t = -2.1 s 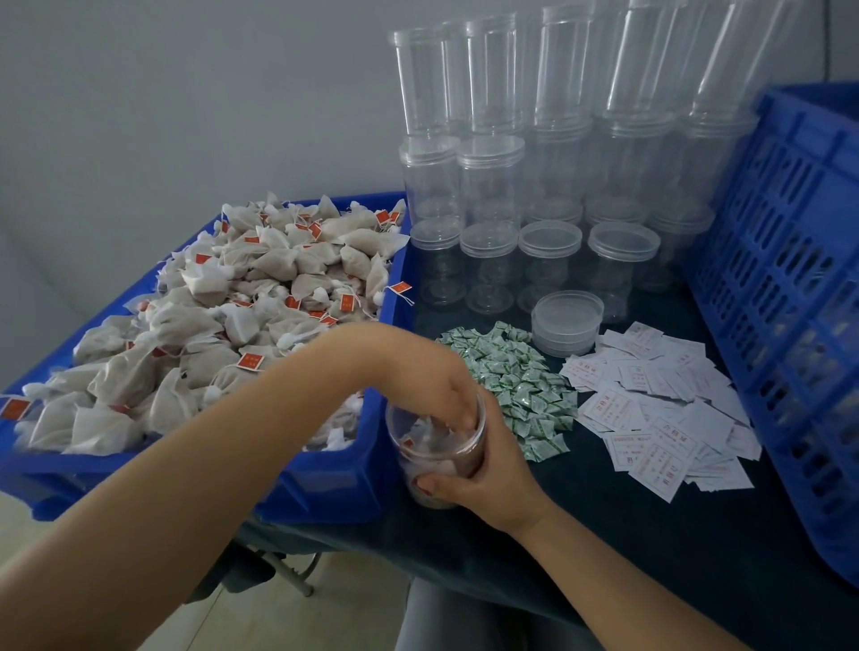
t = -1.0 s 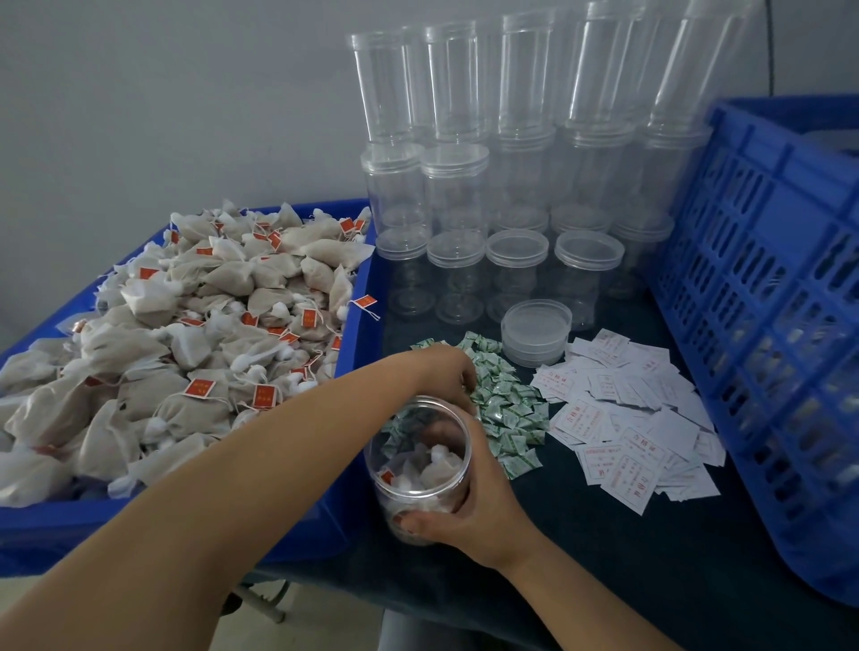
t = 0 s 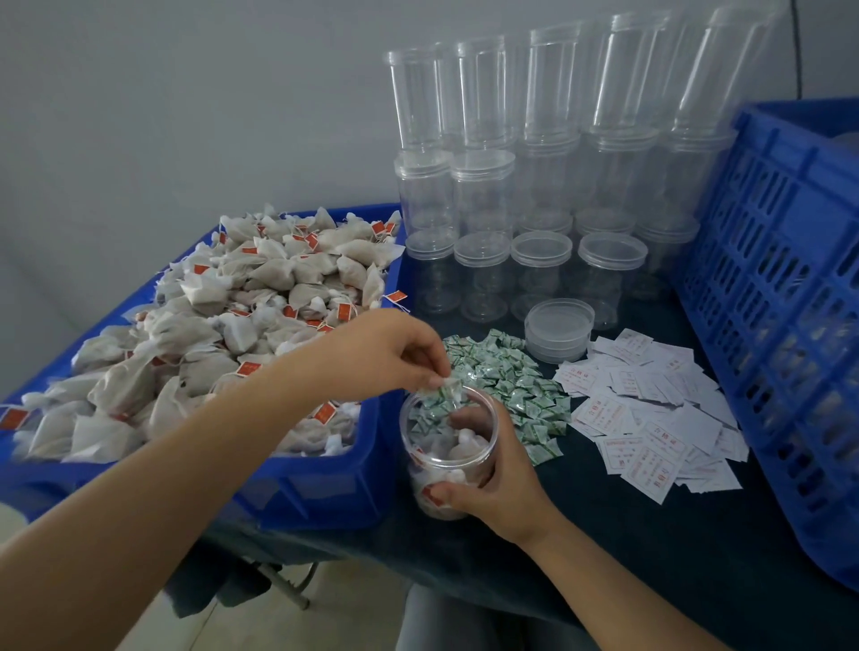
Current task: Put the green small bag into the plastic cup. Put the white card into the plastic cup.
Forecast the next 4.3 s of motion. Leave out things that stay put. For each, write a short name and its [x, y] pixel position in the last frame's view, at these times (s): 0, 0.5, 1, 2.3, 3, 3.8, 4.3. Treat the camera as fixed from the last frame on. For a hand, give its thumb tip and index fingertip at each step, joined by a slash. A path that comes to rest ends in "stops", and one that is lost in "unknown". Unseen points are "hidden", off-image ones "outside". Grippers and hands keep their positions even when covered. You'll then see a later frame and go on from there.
clear plastic jar: [450, 450] [453, 459] [451, 458] [622, 465] [626, 466] stops
small green packet: [451, 391] [466, 440] hidden [607, 460] [608, 459] hidden hidden
white card with red print: hidden hidden hidden [613, 375] [629, 341] [634, 455] [629, 456]
white tea bag: [460, 448] [455, 457] [458, 449] [638, 470] [643, 469] [655, 477] [657, 472]
left hand: [445, 382]/[457, 376] [449, 412]/[465, 423] [444, 408]/[449, 415] [599, 390]/[583, 391] [616, 342]/[645, 327] [608, 426]/[597, 444] [624, 418]/[602, 415]
right hand: [427, 495]/[451, 399] [425, 484]/[453, 386] [422, 482]/[454, 384] [600, 502]/[624, 422] [604, 504]/[630, 417] [605, 505]/[638, 412] [603, 511]/[639, 410]

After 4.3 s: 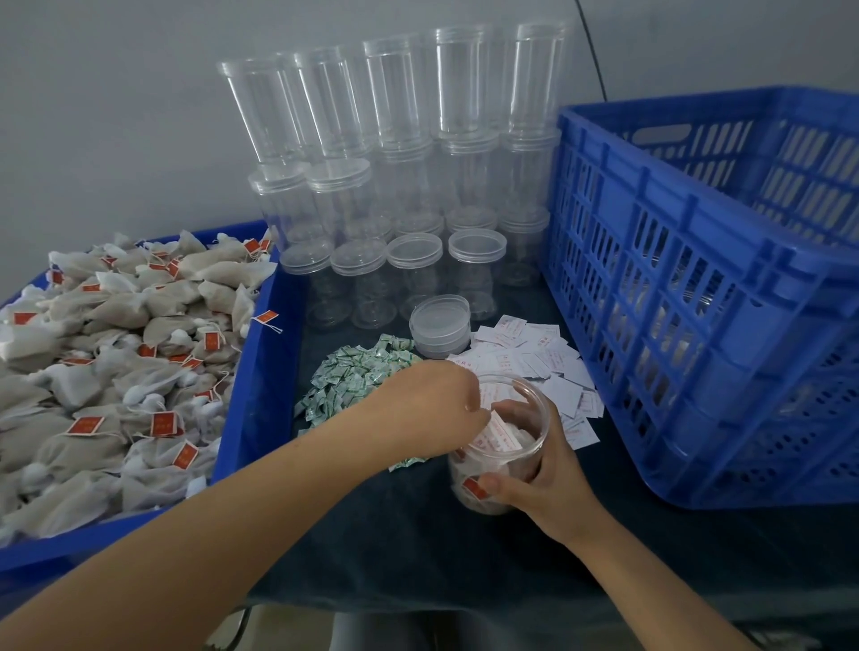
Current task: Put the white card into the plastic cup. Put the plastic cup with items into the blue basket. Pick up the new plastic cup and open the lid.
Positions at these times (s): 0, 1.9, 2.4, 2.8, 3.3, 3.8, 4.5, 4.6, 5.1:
clear plastic jar: [498, 446] [709, 178] hidden hidden hidden hidden hidden hidden hidden
clear plastic jar: [475, 279] [475, 279] [475, 279] [475, 279] [475, 279] [472, 276] [398, 288] [392, 318] [375, 386]
clear round jar lid: [476, 244] [476, 244] [476, 244] [476, 244] [476, 244] [472, 243] [467, 300] [456, 331] [429, 341]
left hand: [485, 401]/[471, 402] [454, 384]/[468, 390] [462, 368]/[472, 367] [459, 358]/[467, 355] [446, 340]/[455, 341] [426, 318]/[431, 318] [421, 345]/[437, 266] [401, 362]/[427, 294] [415, 400]/[418, 335]
right hand: [475, 492]/[502, 391] [680, 194]/[698, 131] unknown

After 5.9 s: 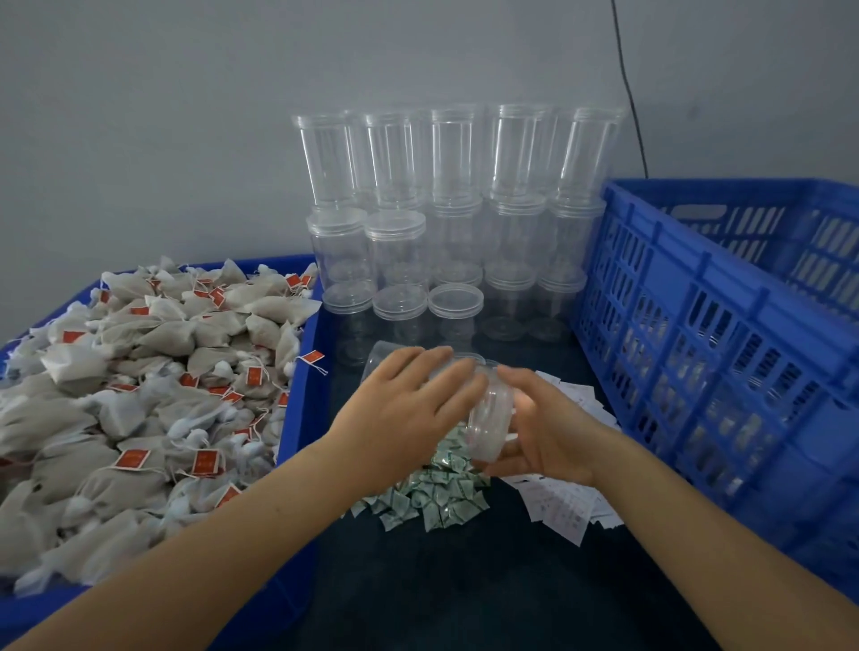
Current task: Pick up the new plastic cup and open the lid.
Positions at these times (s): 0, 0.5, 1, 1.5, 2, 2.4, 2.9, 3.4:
clear plastic jar: [429, 396] [427, 468] [427, 431] [428, 426] [431, 368] [425, 365] [440, 375] [357, 522]
clear round jar lid: [493, 416] [505, 425] [480, 396] [545, 368] [512, 334] [506, 355] stops
left hand: [435, 431]/[473, 375] [454, 450]/[478, 420] [462, 455]/[456, 361] [460, 451]/[445, 360] [453, 402]/[408, 320] [445, 391]/[402, 314] [463, 410]/[425, 334] [258, 340]/[261, 314]
right hand: [481, 367]/[454, 405] [510, 466]/[450, 388] [481, 376]/[483, 332] [534, 348]/[509, 341] [511, 337]/[541, 326] [516, 360]/[525, 350] [419, 412]/[452, 322] [338, 577]/[362, 433]

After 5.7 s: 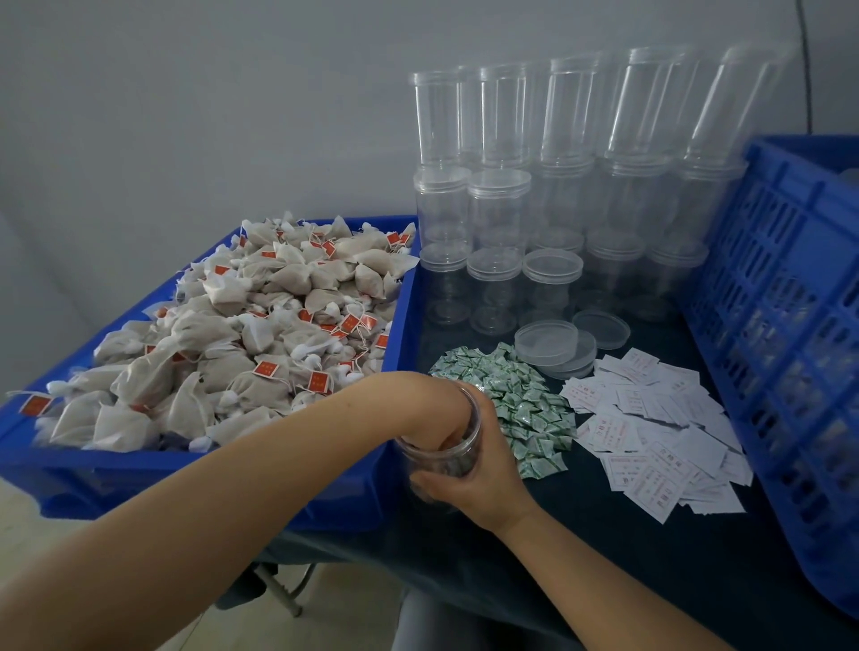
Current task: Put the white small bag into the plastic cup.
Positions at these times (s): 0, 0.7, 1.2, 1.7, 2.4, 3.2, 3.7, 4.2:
white tea bag: [384, 263] [384, 263] [384, 263] [384, 263] [382, 263] [425, 388] [449, 435] hidden

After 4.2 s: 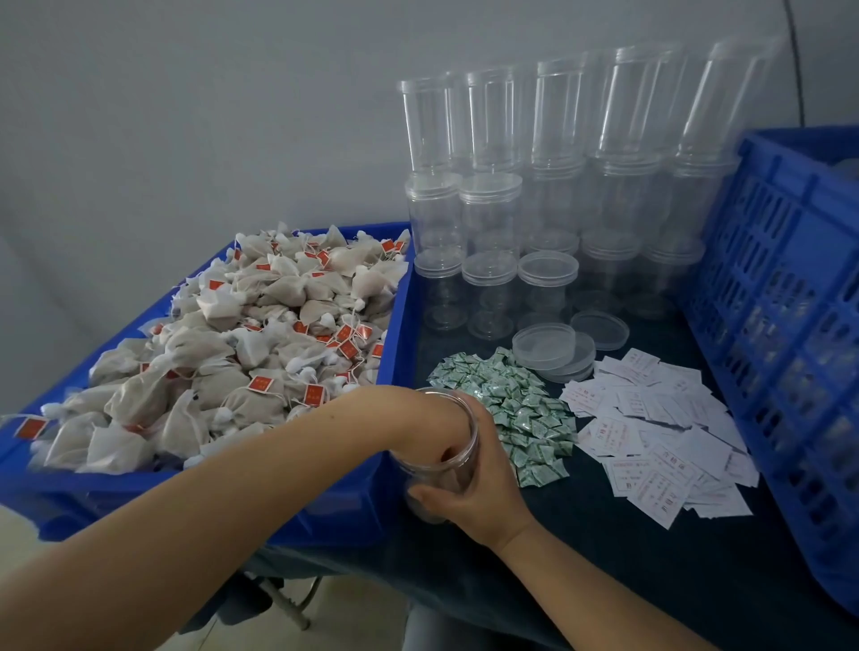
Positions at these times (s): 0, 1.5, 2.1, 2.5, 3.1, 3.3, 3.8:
white tea bag: hidden [445, 440] [443, 452] [440, 458] [441, 465] [441, 466] hidden
white tea bag: [369, 285] [369, 285] [381, 266] [355, 257] [401, 342] [411, 387] [433, 434]
left hand: [445, 457]/[455, 437] [377, 291]/[378, 286] [376, 273]/[370, 259] [371, 261]/[372, 248] [426, 346]/[439, 328] [429, 396]/[439, 375] [433, 412]/[444, 414]

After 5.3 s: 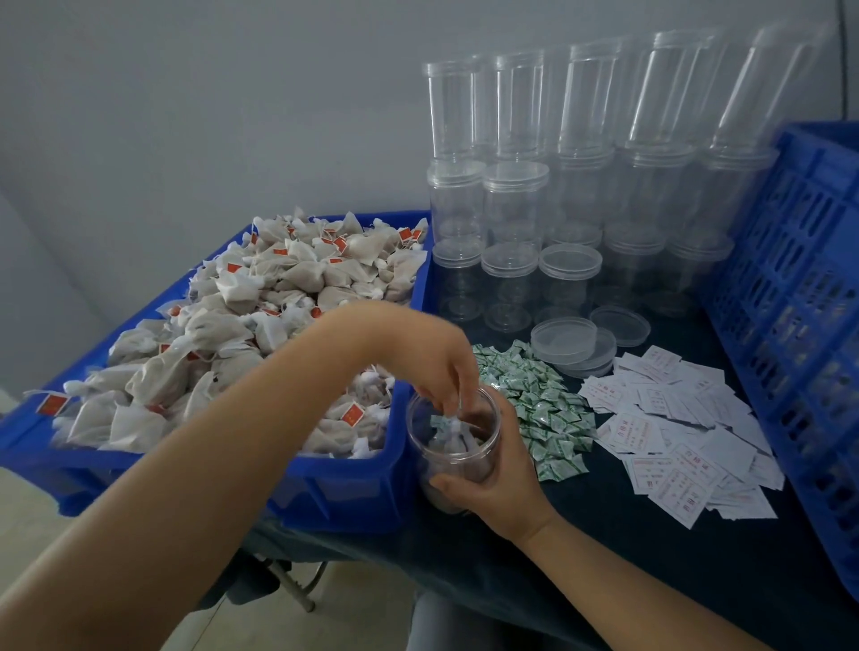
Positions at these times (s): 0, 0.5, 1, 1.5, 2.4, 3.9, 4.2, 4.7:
white tea bag: hidden [323, 358] [326, 366] [339, 355] [455, 423] [465, 462] [456, 449] [456, 450]
left hand: [455, 403]/[473, 411] [355, 338]/[357, 327] [341, 362]/[333, 360] [353, 317]/[338, 322] [469, 396]/[465, 390] [477, 442]/[477, 455] [447, 345]/[447, 361] [352, 342]/[342, 314]

